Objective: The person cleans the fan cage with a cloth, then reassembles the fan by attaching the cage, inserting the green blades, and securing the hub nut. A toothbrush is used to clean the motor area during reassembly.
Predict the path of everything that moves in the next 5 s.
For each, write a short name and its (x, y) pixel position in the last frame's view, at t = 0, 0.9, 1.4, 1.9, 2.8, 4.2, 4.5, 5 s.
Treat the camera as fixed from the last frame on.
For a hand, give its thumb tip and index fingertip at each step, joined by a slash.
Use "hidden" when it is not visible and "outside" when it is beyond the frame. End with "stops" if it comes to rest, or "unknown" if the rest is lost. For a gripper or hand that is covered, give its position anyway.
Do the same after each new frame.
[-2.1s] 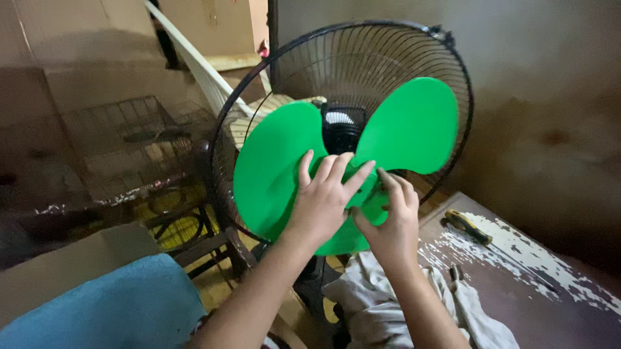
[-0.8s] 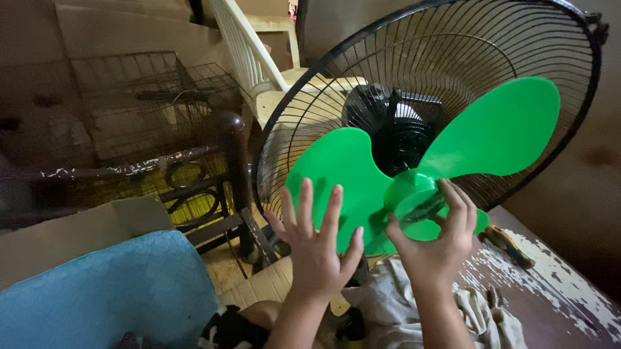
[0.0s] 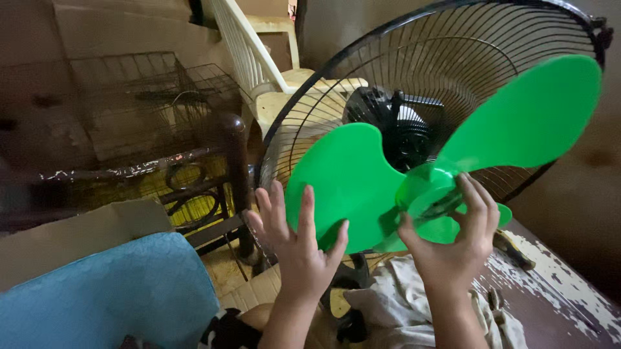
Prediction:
green three-blade fan propeller: (431, 192) (425, 189) (431, 179) (429, 174) (438, 199) (474, 206) (469, 209) (471, 203)
black stand fan with wire rear cage: (409, 143) (409, 143) (409, 143) (409, 143) (428, 143) (419, 145) (415, 147) (418, 151)
left hand: (346, 223)/(308, 188) (336, 219)/(295, 184) (338, 215)/(296, 180) (338, 222)/(296, 183) (333, 243)/(287, 180) (322, 244)/(279, 188) (313, 248)/(294, 202) (376, 269)/(354, 237)
right hand: (407, 212)/(459, 175) (407, 211)/(455, 171) (408, 198)/(459, 156) (406, 189)/(459, 158) (417, 220)/(467, 190) (464, 214)/(506, 193) (489, 224)/(496, 209) (481, 207)/(471, 201)

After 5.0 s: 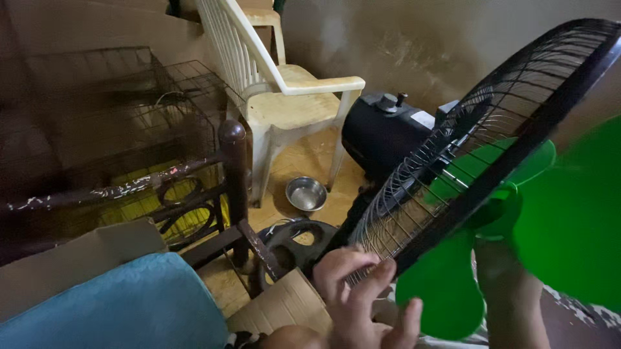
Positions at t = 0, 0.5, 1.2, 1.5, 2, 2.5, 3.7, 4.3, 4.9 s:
green three-blade fan propeller: (493, 210) (489, 205) (504, 205) (504, 200) (454, 214) (446, 186) (458, 190) (482, 195) (488, 194)
left hand: (413, 298)/(387, 261) (390, 276)/(392, 269) (399, 270)/(399, 259) (390, 271)/(390, 254) (478, 343)/(494, 325) (499, 344)/(517, 337) (437, 258)/(447, 236) (449, 253)/(465, 228) (447, 252)/(461, 228)
right hand: (506, 216)/(493, 209) (505, 205)/(494, 202) (518, 219)/(506, 219) (496, 216)/(499, 206) (446, 249)/(487, 199) (464, 247)/(449, 226) (461, 204)/(463, 204) (464, 222)/(511, 188) (463, 222)/(514, 185)

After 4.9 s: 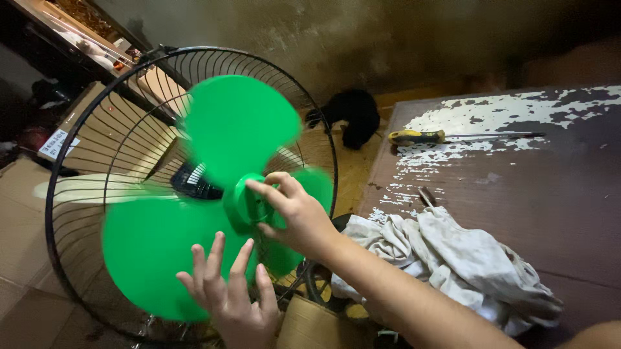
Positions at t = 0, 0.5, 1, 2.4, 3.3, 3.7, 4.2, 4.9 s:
left hand: (261, 268)/(249, 247) (259, 269)/(248, 248) (263, 268)/(253, 247) (265, 271)/(255, 249) (266, 274)/(256, 252) (265, 275)/(255, 253) (86, 282)/(77, 262) (69, 284)/(66, 262)
right hand: (264, 228)/(251, 181) (264, 212)/(288, 206) (265, 209)/(278, 182) (284, 220)/(273, 192) (286, 237)/(276, 198) (278, 234)/(271, 194) (261, 233)/(249, 180) (242, 233)/(249, 179)

